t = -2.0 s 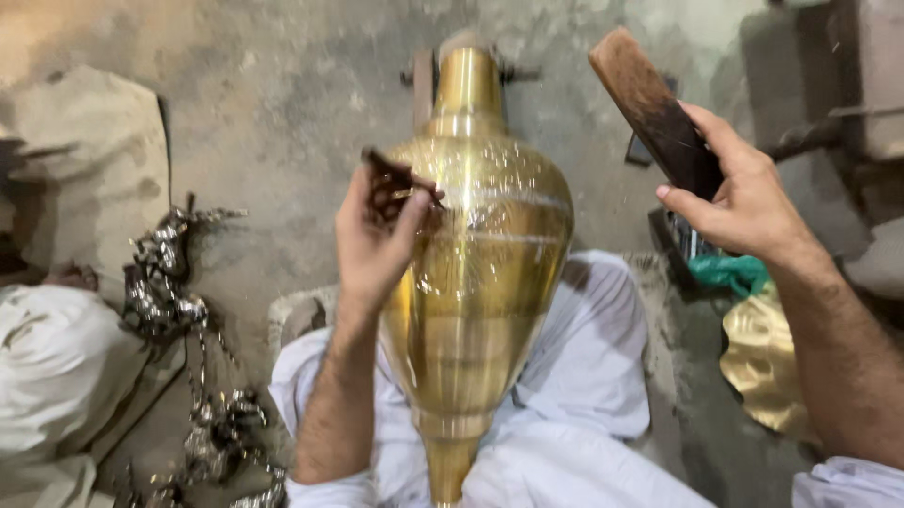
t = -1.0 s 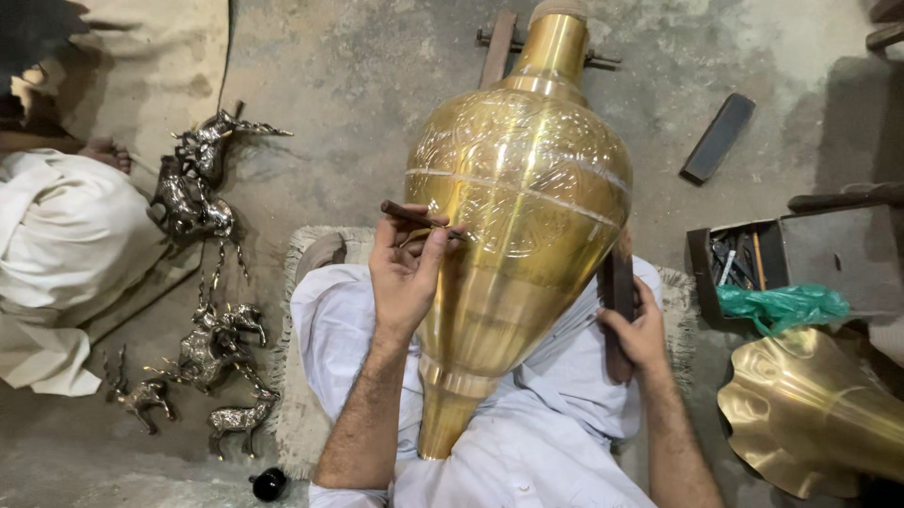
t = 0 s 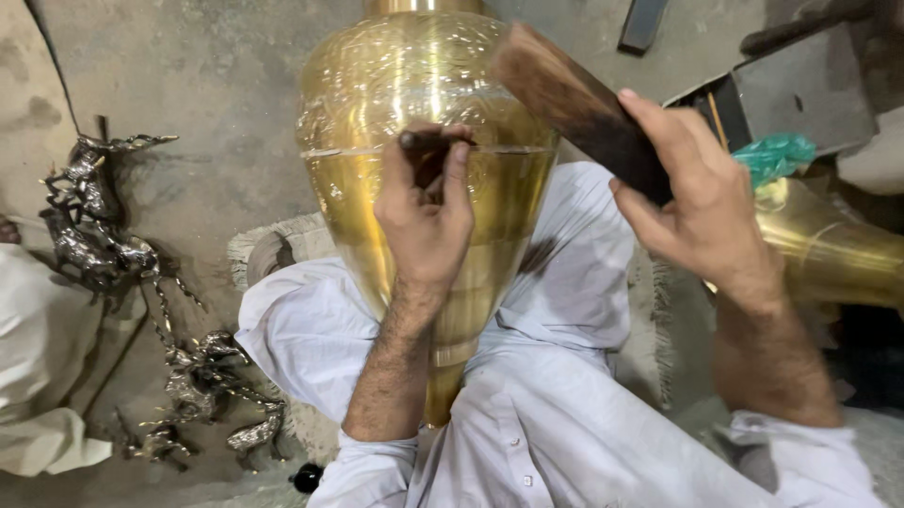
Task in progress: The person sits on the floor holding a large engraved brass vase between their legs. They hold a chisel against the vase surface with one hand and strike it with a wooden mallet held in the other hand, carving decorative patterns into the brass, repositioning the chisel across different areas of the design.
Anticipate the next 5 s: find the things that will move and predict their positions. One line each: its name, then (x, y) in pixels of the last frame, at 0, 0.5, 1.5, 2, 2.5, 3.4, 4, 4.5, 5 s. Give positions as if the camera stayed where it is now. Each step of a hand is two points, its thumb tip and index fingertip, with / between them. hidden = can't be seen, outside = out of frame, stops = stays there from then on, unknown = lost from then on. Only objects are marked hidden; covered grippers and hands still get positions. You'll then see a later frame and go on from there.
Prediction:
small metal chisel: (431, 140) (434, 145) (442, 120) (452, 83) (487, 43) (549, 80) (201, 112) (270, 183) (275, 186)
flat wooden mallet stick: (600, 127) (658, 83) outside outside outside (656, 103) (627, 188) (615, 191) (619, 188)
left hand: (460, 153)/(441, 131) (457, 145)/(427, 133) (455, 121)/(432, 90) (461, 103)/(446, 73) (487, 90)/(481, 52) (511, 113)/(543, 81) (237, 121)/(206, 96) (287, 187)/(266, 178) (291, 186)/(274, 179)
right hand: (616, 185)/(627, 93) (650, 109)/(595, 52) (605, 46)/outside outside (662, 37)/outside (623, 156)/(681, 79) (603, 204)/(645, 166) (592, 210)/(624, 175) (598, 206)/(630, 172)

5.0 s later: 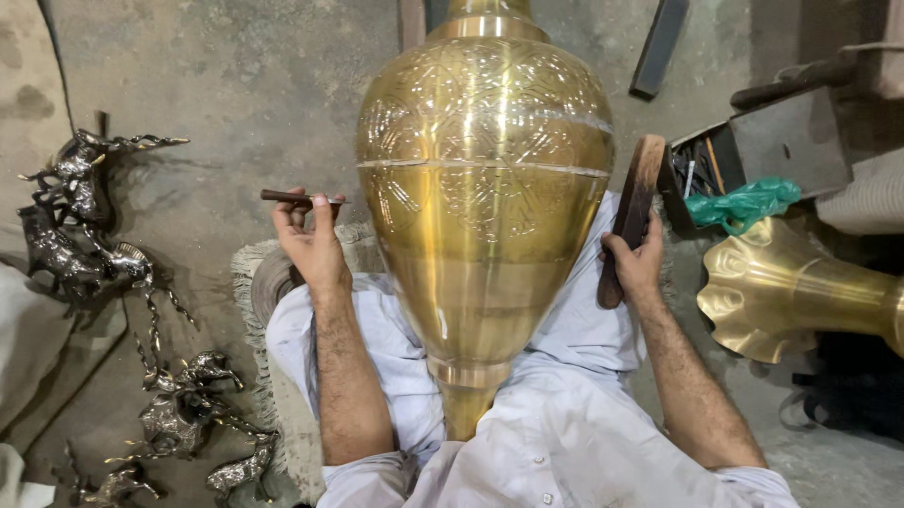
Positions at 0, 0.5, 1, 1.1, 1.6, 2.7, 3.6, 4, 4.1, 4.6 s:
small metal chisel: (301, 198) (302, 197) (296, 294) (319, 314) (484, 372) (353, 261) (315, 196) (311, 197) stops
flat wooden mallet stick: (631, 220) (631, 218) (573, 326) (569, 326) hidden (550, 341) (574, 309) (577, 310) (573, 309) (578, 290)
left hand: (319, 199)/(299, 190) (319, 198)/(298, 188) (319, 303)/(314, 287) (341, 319)/(345, 306) (491, 369)/(463, 367) (369, 268)/(363, 251) (328, 201)/(317, 190) (324, 194)/(314, 193) stops
right hand: (607, 236)/(637, 207) (609, 234)/(636, 205) (572, 352)/(589, 297) (571, 353)/(583, 298) (497, 340)/(469, 313) (605, 247)/(594, 257) (567, 316)/(588, 295) (565, 329)/(587, 283) (559, 327)/(585, 285) (570, 314)/(589, 272)

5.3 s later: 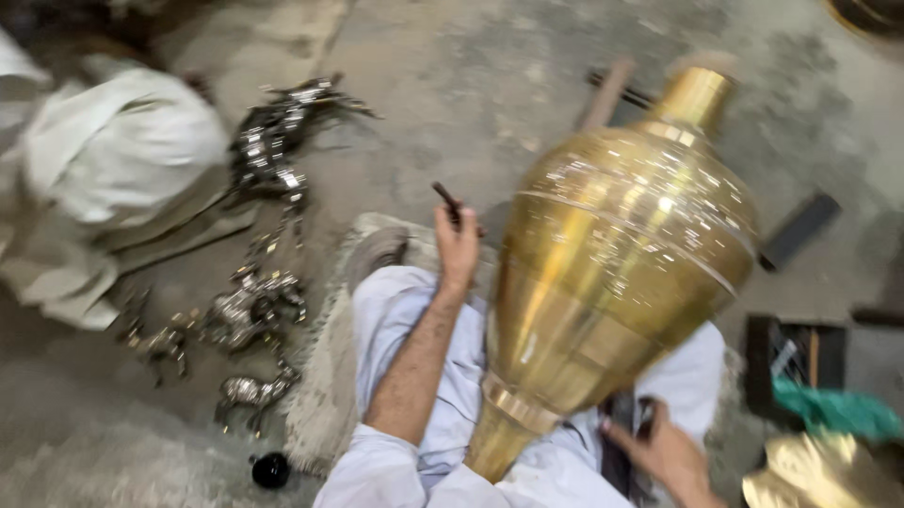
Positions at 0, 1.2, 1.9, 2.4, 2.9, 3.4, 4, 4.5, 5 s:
small metal chisel: (452, 205) (488, 189) (483, 185) (482, 186) (470, 177) (400, 133) (440, 157) (492, 179) (512, 186)
left hand: (469, 209)/(464, 205) (497, 180)/(501, 186) (491, 173)/(494, 178) (491, 169)/(492, 178) (478, 172)/(473, 170) (407, 150)/(396, 143) (441, 172)/(430, 169) (502, 165)/(514, 172) (524, 169)/(533, 171)
right hand: (617, 426)/(655, 403) (588, 357)/(671, 323) (634, 367)/(757, 339) (637, 355)/(746, 319) (598, 334)/(670, 269) (470, 233)/(465, 163) (651, 173)/(682, 117) (765, 268)/(729, 242) (740, 270)/(715, 261)

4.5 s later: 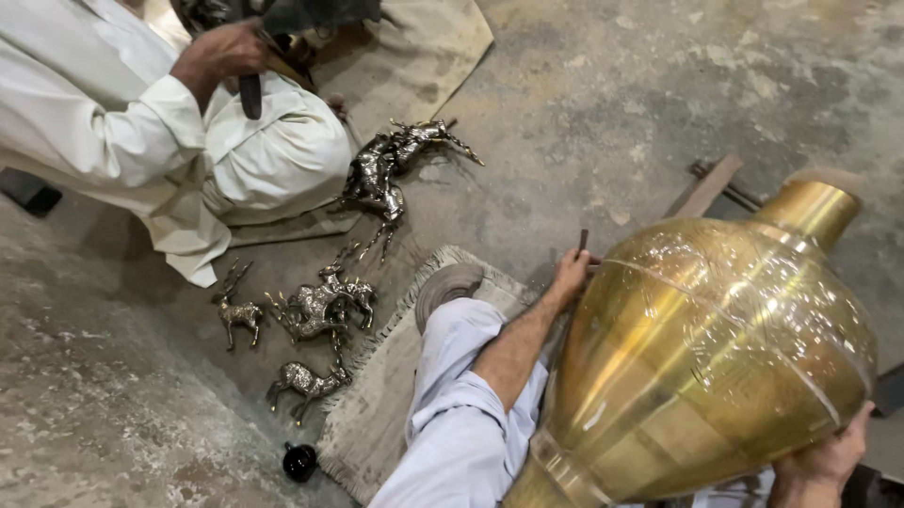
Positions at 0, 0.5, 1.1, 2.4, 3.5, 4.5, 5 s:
large engraved brass vase: (699, 350) (700, 354) (698, 365) (711, 371) stops
small metal chisel: (582, 246) (600, 256) (590, 245) (571, 243) (665, 281) (683, 305) (680, 300)
left hand: (596, 234)/(605, 244) (616, 243)/(624, 247) (600, 250)/(607, 255) (587, 244)/(584, 234) (676, 299)/(676, 281) (707, 321)/(688, 299) (722, 313)/(707, 278)
right hand: (876, 411)/(833, 370) (843, 404)/(813, 387) (776, 397)/(750, 380) outside outside (876, 300)/(789, 211) (822, 303)/(787, 195)

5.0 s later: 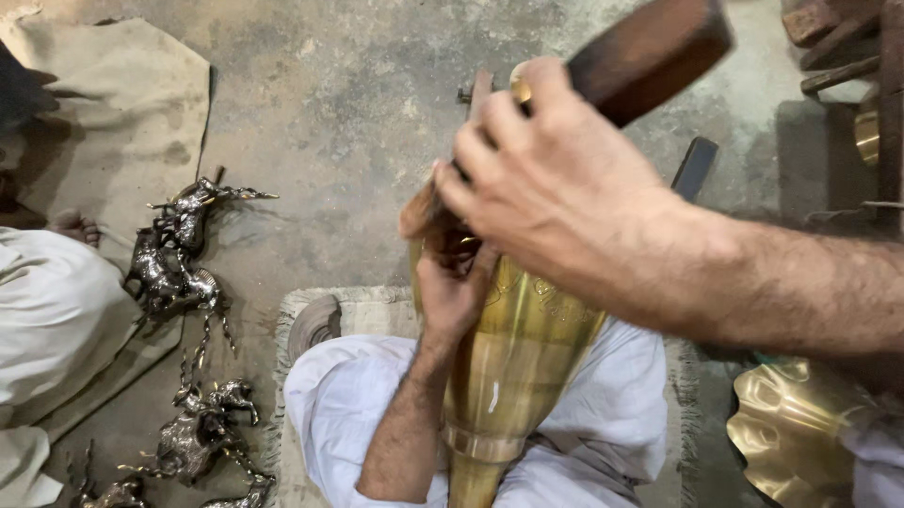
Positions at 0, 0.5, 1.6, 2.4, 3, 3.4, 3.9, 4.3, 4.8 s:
small metal chisel: (459, 247) (450, 220) (403, 204) (360, 269) (366, 271) (363, 273) (343, 303) (223, 403) (250, 355)
flat wooden mallet stick: (565, 116) (715, 51) (674, 112) (667, 431) (663, 428) (660, 426) (657, 424) (677, 370) (638, 366)
left hand: (493, 239)/(469, 215) (467, 236)/(454, 199) (423, 220)/(399, 191) (373, 273)/(354, 261) (379, 276)/(364, 262) (376, 277)/(358, 264) (359, 307)/(338, 290) (238, 407)/(228, 405) (261, 356)/(255, 350)
right hand: (520, 210)/(434, 140) (670, 97)/outside (701, 160)/(682, 78) (654, 390)/(659, 372) (623, 326)/(624, 312) (688, 355)/(680, 342) (648, 419)/(664, 398) (652, 400)/(656, 381) (617, 404)/(624, 374)

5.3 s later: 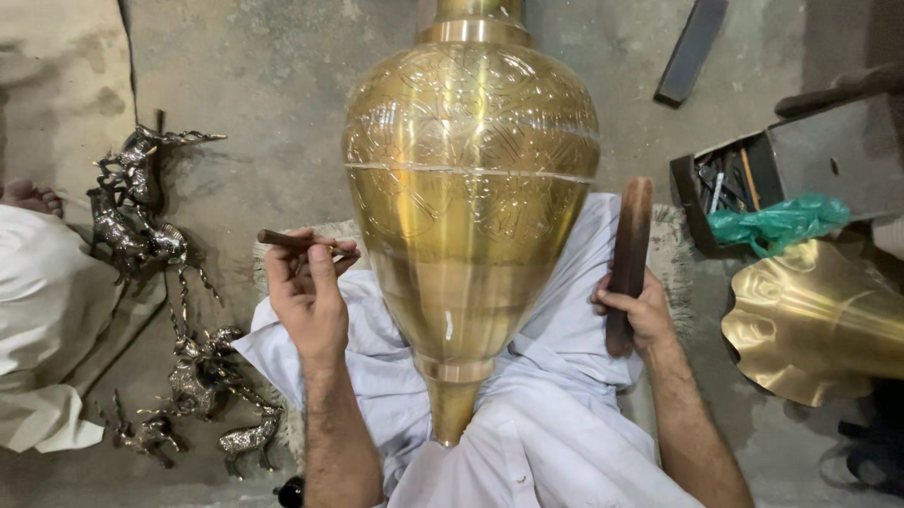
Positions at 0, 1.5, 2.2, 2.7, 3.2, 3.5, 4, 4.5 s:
large engraved brass vase: (466, 190) (466, 190) (475, 190) (487, 183) (479, 169) (483, 183) (490, 199) (489, 212)
small metal chisel: (304, 244) (318, 227) (421, 404) (453, 394) (421, 395) (354, 328) (356, 240) (358, 160)
flat wooden mallet stick: (629, 265) (608, 249) (653, 263) (623, 266) (632, 214) (635, 172) (637, 138) hidden
left hand: (318, 250)/(308, 236) (343, 244)/(324, 218) (445, 411)/(426, 394) (479, 407)/(421, 364) (436, 413)/(392, 379) (376, 332)/(372, 328) (405, 156)/(423, 163) (360, 156)/(385, 167)
right hand: (602, 295)/(612, 268) (581, 291)/(591, 279) (614, 302)/(620, 280) (591, 290)/(594, 280) (602, 240)/(604, 229) (608, 188)/(592, 187) (606, 182)/(584, 173) (575, 165)/(558, 158)

